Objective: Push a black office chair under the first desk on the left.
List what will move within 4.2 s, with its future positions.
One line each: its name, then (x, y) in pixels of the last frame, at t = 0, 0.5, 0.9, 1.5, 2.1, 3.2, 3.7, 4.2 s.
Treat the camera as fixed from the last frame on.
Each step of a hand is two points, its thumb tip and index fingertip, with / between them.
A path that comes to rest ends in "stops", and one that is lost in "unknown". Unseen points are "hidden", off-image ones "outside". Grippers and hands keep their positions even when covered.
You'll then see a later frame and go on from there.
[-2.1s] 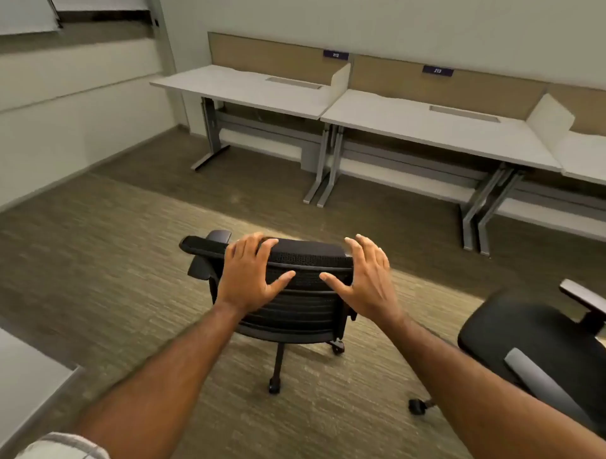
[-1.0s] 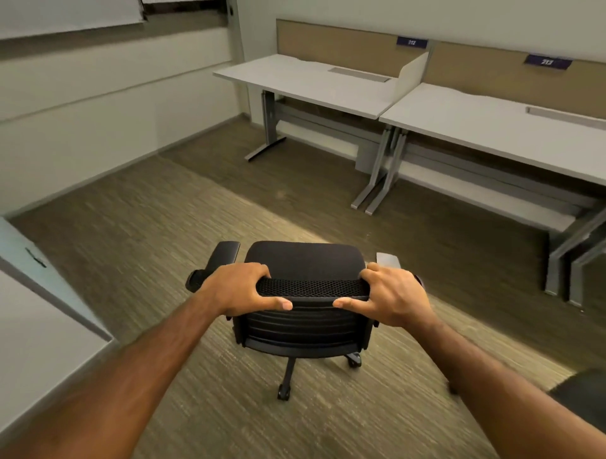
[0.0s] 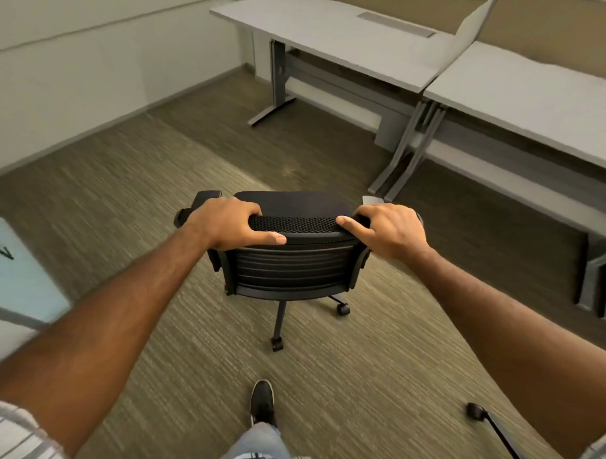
black mesh office chair: (292, 256) (257, 161) (259, 117) (237, 73) (226, 39) (213, 13) (205, 11) (199, 7)
left hand: (283, 233)/(261, 218) (249, 129)/(239, 137) (233, 76)/(222, 98) (220, 41)/(213, 55) (215, 11)/(211, 23) outside/(207, 0) outside (213, 22)/(226, 12)
right hand: (336, 212)/(351, 222) (295, 123)/(312, 143) (276, 85)/(292, 103) (255, 46)/(269, 64) (242, 13)/(254, 33) outside/(234, 13) outside/(236, 1) (228, 32)/(243, 17)

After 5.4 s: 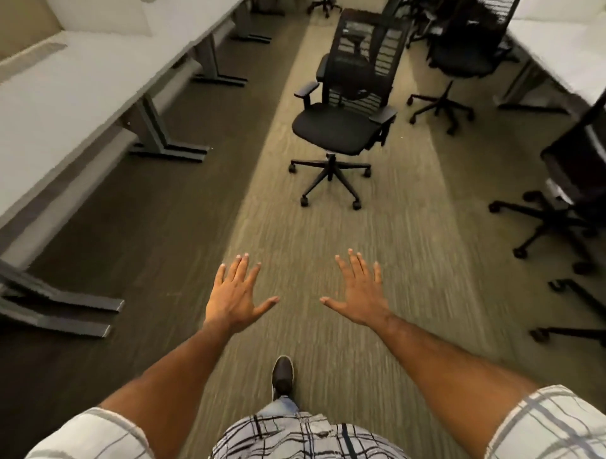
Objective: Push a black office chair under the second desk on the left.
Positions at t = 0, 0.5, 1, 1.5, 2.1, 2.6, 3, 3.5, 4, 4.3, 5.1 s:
left hand: (280, 292)/(259, 260) (332, 201)/(320, 184) (406, 139)/(387, 129) (425, 110)/(408, 103) (431, 79)/(411, 79) (424, 58)/(399, 65) (408, 39)/(385, 46) (404, 12)/(382, 21) (407, 24)/(385, 29) (419, 30)/(401, 31) (414, 24)/(401, 44)
right hand: (323, 293)/(343, 251) (383, 215)/(410, 189) (441, 160)/(459, 142) (457, 117)/(469, 103) (460, 81)/(463, 69) (447, 58)/(442, 47) (420, 27)/(414, 21) (390, 5)/outside (383, 12)/(368, 13) (393, 15)/(375, 23) (399, 18)/(384, 27)

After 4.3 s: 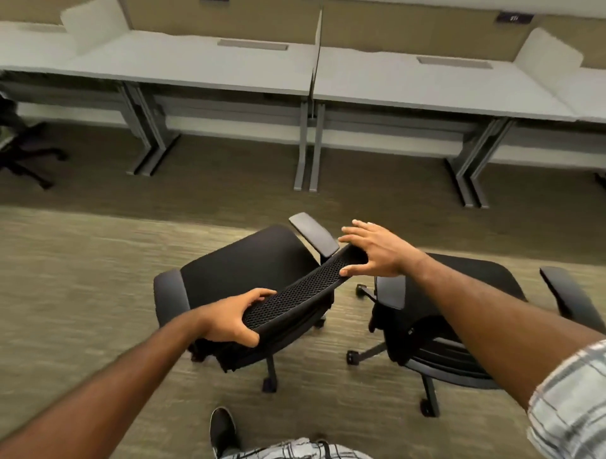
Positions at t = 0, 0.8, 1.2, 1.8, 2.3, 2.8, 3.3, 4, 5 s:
black mesh office chair: (265, 303) (253, 301) (236, 277) (205, 231) (182, 187) (152, 154) (121, 130) (110, 103) (73, 83)
left hand: (259, 343)/(279, 296) (227, 301)/(210, 288) (192, 264)/(186, 252) (142, 195)/(145, 195) (130, 133)/(134, 149) (97, 101)/(103, 119) (70, 84)/(74, 96) (58, 62)/(63, 78) (51, 56)/(55, 50)
right hand: (339, 269)/(340, 245) (285, 270)/(311, 261) (249, 242)/(282, 238) (189, 181)/(226, 188) (175, 133)/(205, 141) (146, 102)/(169, 113) (111, 82)/(134, 96) (91, 66)/(112, 80) (78, 60)/(100, 55)

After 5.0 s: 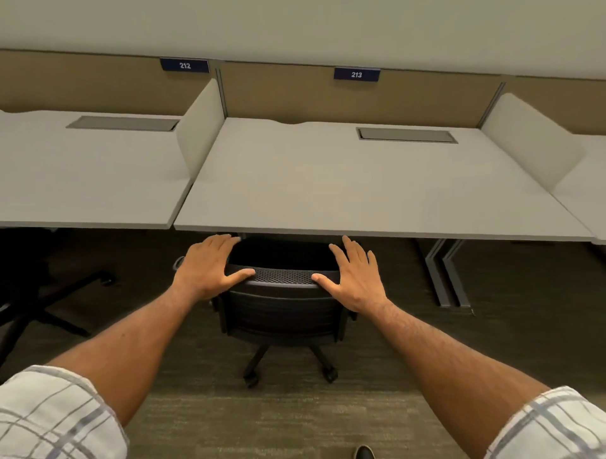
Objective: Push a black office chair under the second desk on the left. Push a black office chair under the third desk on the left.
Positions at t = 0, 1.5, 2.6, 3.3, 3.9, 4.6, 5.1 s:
black mesh office chair: (284, 305) (325, 296) stops
left hand: (252, 267)/(237, 237) outside unknown
right hand: (315, 273)/(332, 243) outside unknown

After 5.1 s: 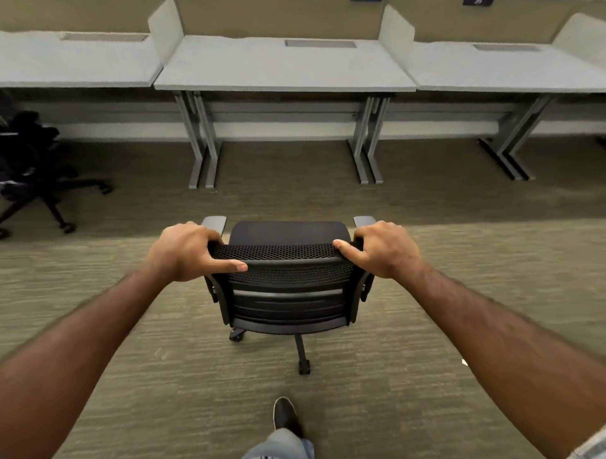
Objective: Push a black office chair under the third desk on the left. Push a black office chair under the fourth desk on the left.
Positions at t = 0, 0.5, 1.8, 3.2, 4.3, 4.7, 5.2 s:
black mesh office chair: (289, 284) (270, 233) (227, 129) (224, 100) (151, 54) hidden hidden
left hand: (244, 261)/(221, 248) (219, 184)/(203, 184) (190, 72)/(187, 81) (194, 56)/(186, 53) (5, 91)/outside outside outside
right hand: (333, 239)/(361, 248) (293, 174)/(316, 184) (237, 72)/(251, 84) (235, 56)/(247, 53) (48, 80)/(34, 56) outside outside

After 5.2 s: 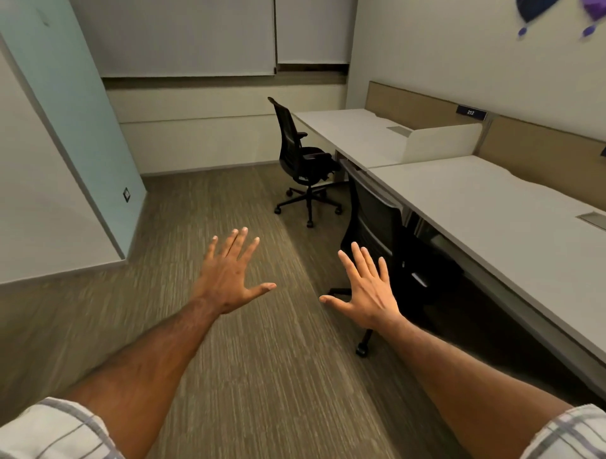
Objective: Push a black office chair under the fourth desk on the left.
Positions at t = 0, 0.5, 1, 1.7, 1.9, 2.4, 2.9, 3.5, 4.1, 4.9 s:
left hand: (272, 278)/(251, 234) (233, 210)/(217, 187) (198, 161)/(192, 147) (208, 130)/(206, 123) (212, 127)/(211, 121) (216, 116)/(219, 115) (240, 104)/(243, 96) (265, 93)/(269, 89) (269, 99)/(275, 106) (270, 101)/(278, 106)
right hand: (320, 292)/(340, 247) (266, 213)/(283, 190) (234, 170)/(252, 152) (236, 137)/(252, 127) (237, 130)/(253, 122) (237, 131)/(252, 122) (260, 117)/(273, 111) (278, 98)/(290, 95) (272, 100)/(278, 110) (273, 103)/(280, 110)

